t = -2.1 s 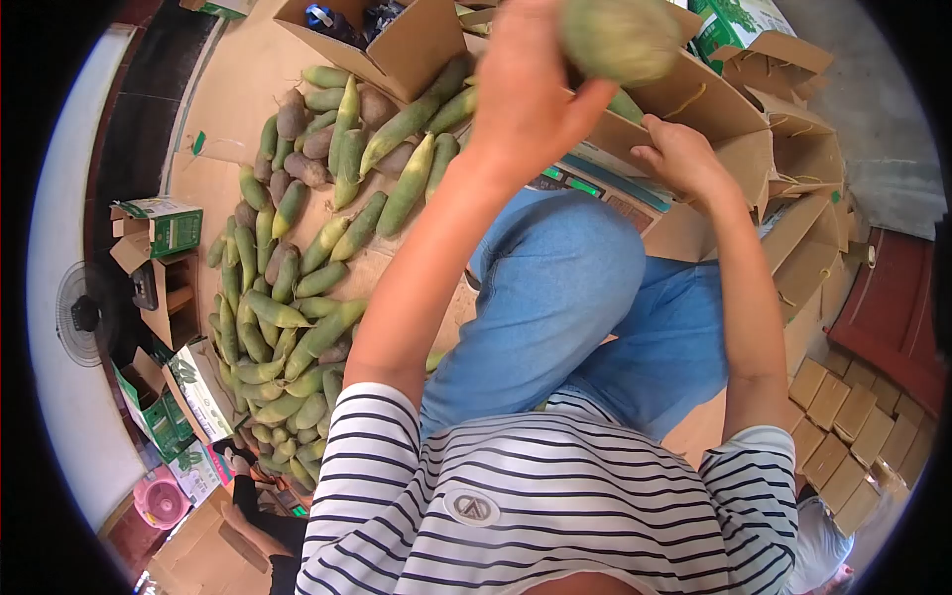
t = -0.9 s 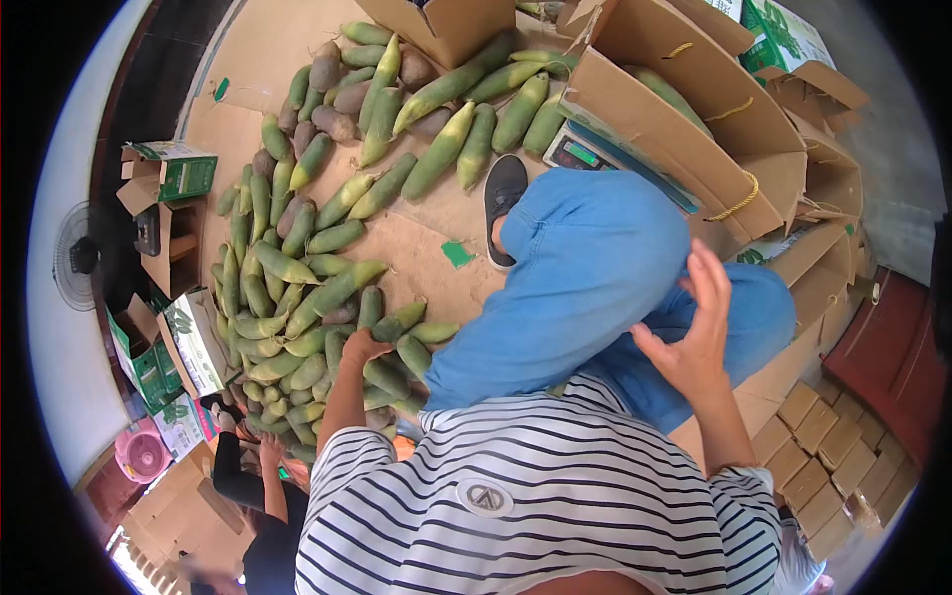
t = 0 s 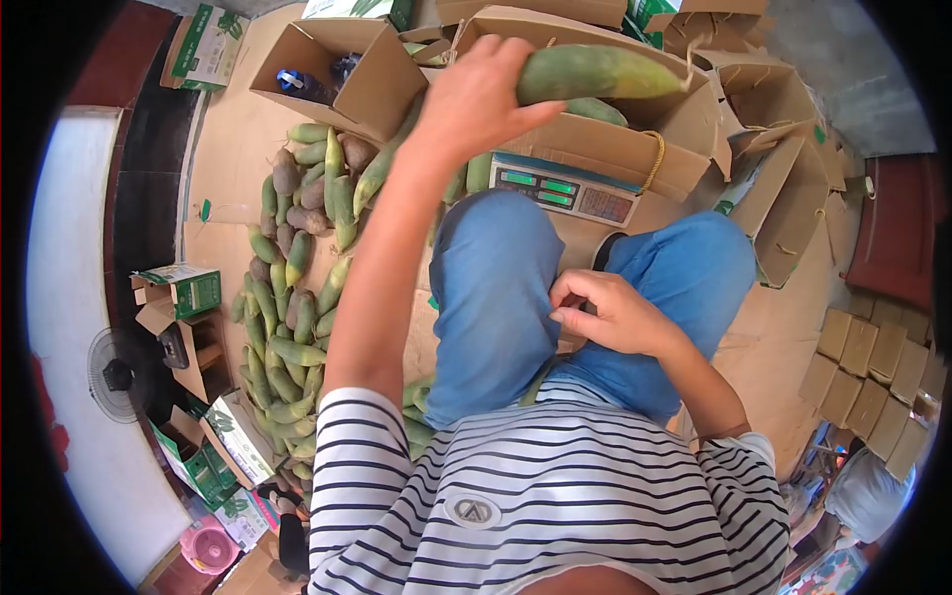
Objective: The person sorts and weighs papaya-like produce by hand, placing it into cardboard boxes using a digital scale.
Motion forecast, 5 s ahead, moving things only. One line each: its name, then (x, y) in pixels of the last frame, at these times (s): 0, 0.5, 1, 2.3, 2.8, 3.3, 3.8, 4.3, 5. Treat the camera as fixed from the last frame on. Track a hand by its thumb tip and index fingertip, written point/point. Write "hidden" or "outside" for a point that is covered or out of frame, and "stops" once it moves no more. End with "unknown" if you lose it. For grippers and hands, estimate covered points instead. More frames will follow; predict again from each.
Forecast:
long green radish with pale tip: (592, 73) (592, 106) stops
left hand: (549, 104)/(524, 50) (419, 266)/(425, 245) (436, 285)/(423, 244) (416, 275)/(400, 234) (360, 232)/(392, 212) (370, 257)/(399, 237) (661, 24)/outside (577, 130)/(575, 94) (552, 141)/(556, 116)
right hand: (560, 318)/(559, 307) (713, 209)/(711, 195) (702, 208)/(706, 200) (705, 209)/(710, 204) (716, 213)/(720, 210) (713, 212)/(722, 214) (696, 209)/(703, 206) (779, 219)/(796, 214) (771, 194)/(775, 199)

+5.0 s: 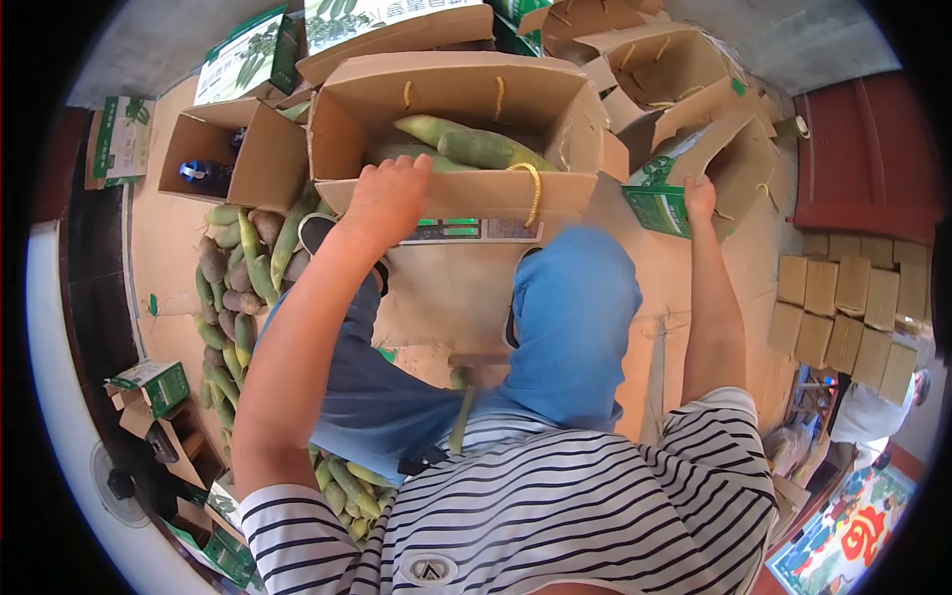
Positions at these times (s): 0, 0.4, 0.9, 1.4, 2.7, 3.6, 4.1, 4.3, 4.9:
cardboard box with yellow rope handles: (458, 137) (455, 133) (505, 158) (683, 330) (676, 352) (668, 371) (666, 384) (673, 380) (687, 367)
left hand: (418, 202)/(416, 176) (423, 190)/(419, 175) (471, 199)/(471, 191) (696, 388)/(706, 384) (502, 263)/(492, 247) (486, 264)/(473, 247) (487, 265)/(478, 248) (479, 274)/(471, 255) (489, 259)/(479, 239)
right hand: (686, 172)/(693, 174) (528, 74)/(528, 41) (586, 143)/(593, 133) (721, 345)/(726, 344) (691, 407)/(683, 396) (728, 341)/(721, 347) (725, 361)/(723, 368) (733, 348)/(731, 354) (699, 224)/(709, 204)

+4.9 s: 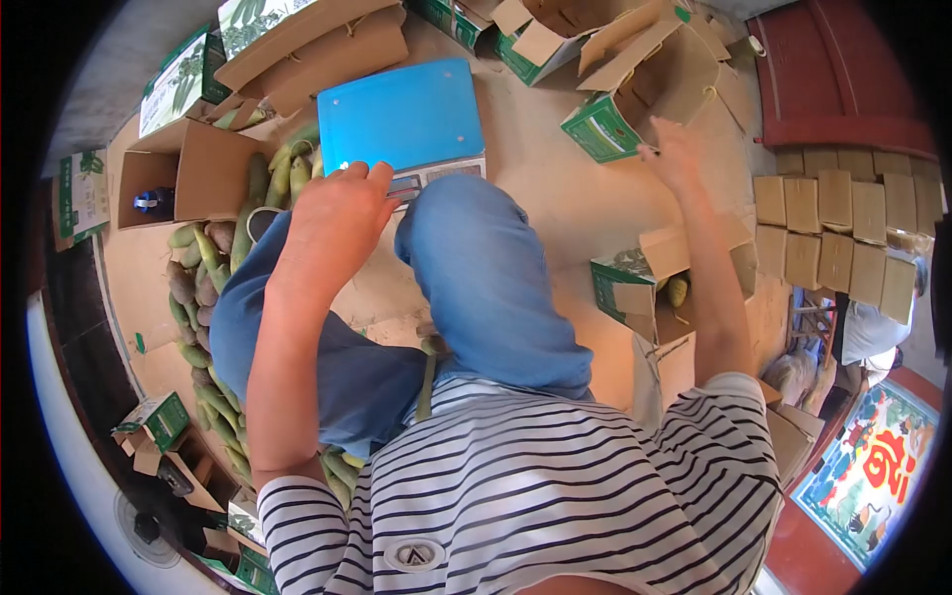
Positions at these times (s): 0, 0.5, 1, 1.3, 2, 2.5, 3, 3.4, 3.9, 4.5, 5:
cardboard box with yellow rope handles: (643, 89) (605, 130) (548, 149) (393, 90) (337, 129) (341, 131) (340, 131) (349, 129) (347, 125) (353, 114) (331, 111)
short green radish: hidden hidden hidden hidden (291, 495) (291, 495) (321, 479) (337, 470) (303, 447) (148, 216) hidden
left hand: (390, 204)/(376, 186) (372, 212)/(353, 199) (395, 226)/(390, 213) (421, 244)/(415, 225) (405, 199)/(395, 188) (389, 179)/(379, 168) (285, 414)/(274, 412) (364, 467)/(356, 478) (330, 429)/(334, 430) (176, 200)/(156, 202) (261, 185)/(248, 172)
right hand: (647, 141)/(654, 119) (600, 195)/(593, 167) (632, 170)/(638, 163) (466, 100)/(471, 83) (380, 145)/(365, 129) (361, 132)/(352, 116) (357, 139)/(349, 118) (361, 135)/(356, 109) (360, 137)/(353, 112) (352, 145)/(343, 125) (356, 144)/(346, 129)

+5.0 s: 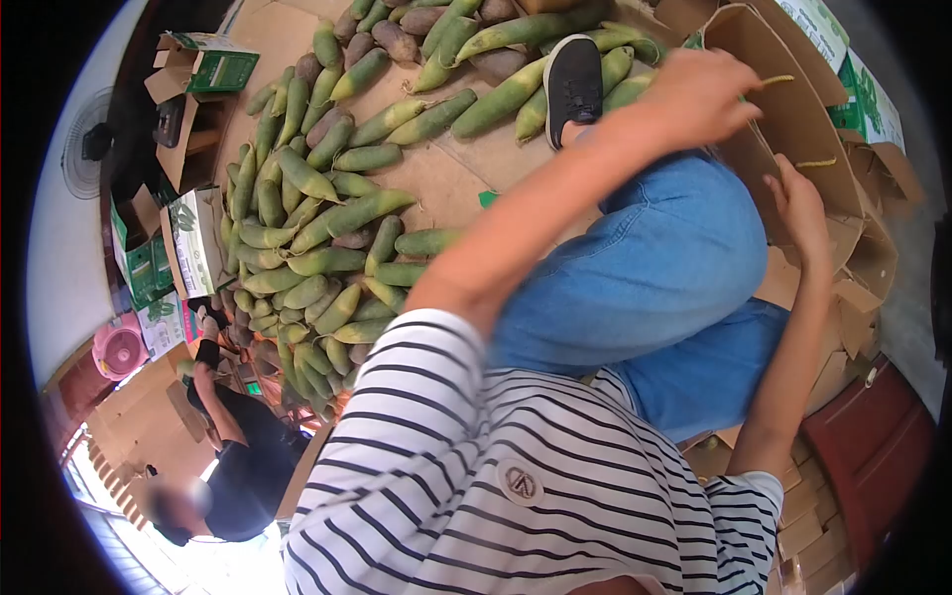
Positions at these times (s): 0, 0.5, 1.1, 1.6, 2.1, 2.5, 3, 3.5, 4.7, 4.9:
green radish with pale tip: (430, 242) (449, 240) (553, 85) (819, 168) hidden hidden hidden hidden hidden hidden
green radish with pale tip: (428, 304) (428, 304) (428, 304) (428, 304) (428, 304) (428, 304) (433, 299) (507, 74) hidden hidden
long green radish: (403, 274) (403, 274) (403, 274) (403, 274) (403, 274) (403, 274) (403, 274) (403, 274) (419, 284) (446, 257)
left hand: (755, 116)/(751, 88) (430, 250)/(431, 232) (553, 125)/(529, 87) (783, 161)/(779, 123) (771, 302)/(777, 275) (441, 174)/(430, 152) (452, 280)/(430, 265) (495, 75)/(442, 59) (449, 297)/(453, 282) (459, 254)/(447, 231)

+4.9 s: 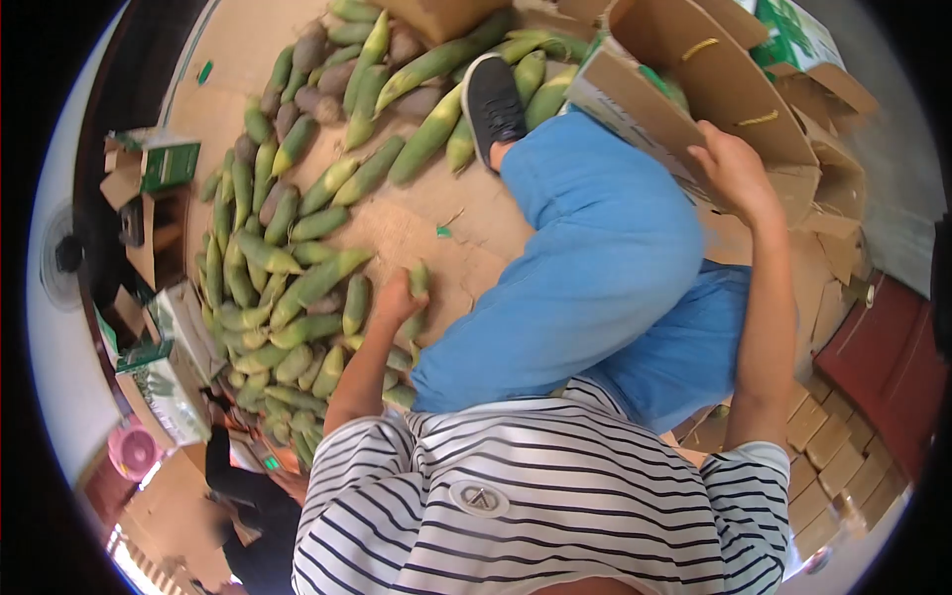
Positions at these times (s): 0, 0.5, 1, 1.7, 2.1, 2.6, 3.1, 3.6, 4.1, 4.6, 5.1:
cardboard box with yellow rope handles: (696, 104) (717, 120) (710, 104) (669, 98) (669, 97) (683, 97) (690, 92) (665, 105) (662, 109) (679, 94) (708, 114)
long green radish: (415, 300) outside (698, 101) (698, 101) (698, 101) (698, 101) hidden hidden hidden hidden hidden
thick green radish with pale tip: (320, 283) (320, 283) (320, 283) (315, 282) (354, 273) (428, 174) (684, 111) hidden hidden hidden hidden
yellowish green radish: hidden hidden hidden hidden hidden hidden hidden (360, 367) (356, 366) (373, 273) (670, 11)
left hand: (423, 297)/(407, 278) (570, 11)/outside (496, 221)/(482, 210) (332, 277)/(314, 262) (359, 308)/(333, 298) (433, 218)/(431, 213) (630, 136)/(597, 79) (335, 366)/(323, 352) (342, 364)/(336, 356) (381, 267)/(363, 251) (641, 16)/outside

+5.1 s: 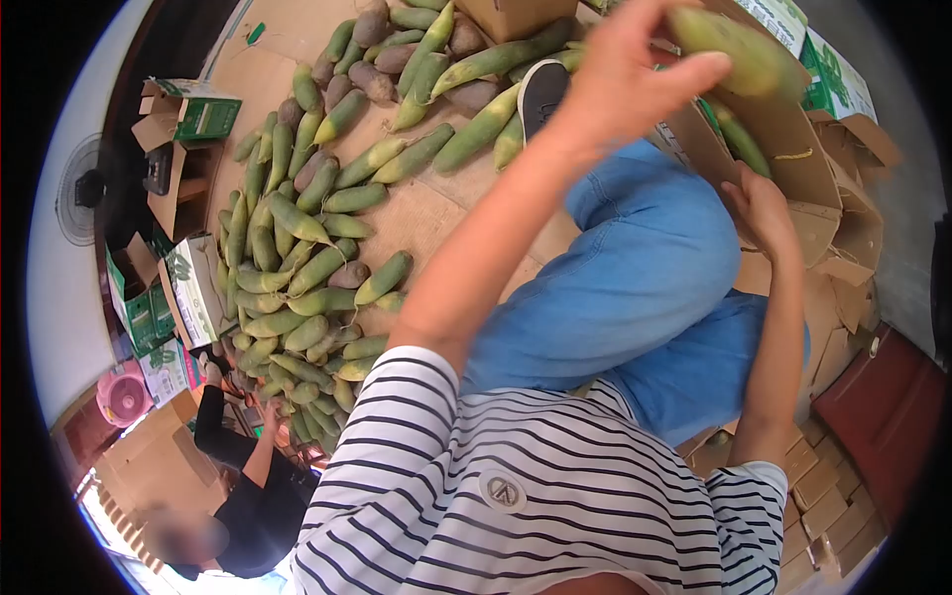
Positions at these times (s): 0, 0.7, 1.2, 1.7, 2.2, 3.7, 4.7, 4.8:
cardboard box with yellow rope handles: (751, 149) (714, 130) (710, 129) (749, 139) (745, 152) (756, 154) (790, 167) (807, 192)
yellowish green radish: (736, 52) hidden hidden (741, 134) hidden hidden hidden hidden
green radish with yellow tip: (384, 277) (384, 277) (397, 279) (486, 178) (746, 142) stops
small green radish: (387, 321) (387, 321) (387, 321) (387, 321) (387, 321) (483, 239) (828, 204) hidden
left hand: (726, 57)/(700, 2) (356, 303)/(344, 290) (402, 312)/(379, 300) (492, 216)/(483, 207) (645, 105)/(634, 52) (481, 257)/(465, 243) (831, 179)/(854, 151) (882, 224)/(900, 194)
right hand: (729, 185)/(737, 168) (725, 181)/(731, 163) (725, 180)/(729, 163) (729, 183)/(742, 181) (729, 184)/(740, 181) (729, 186)/(740, 180) (845, 175)/(838, 178) (856, 185)/(847, 188)

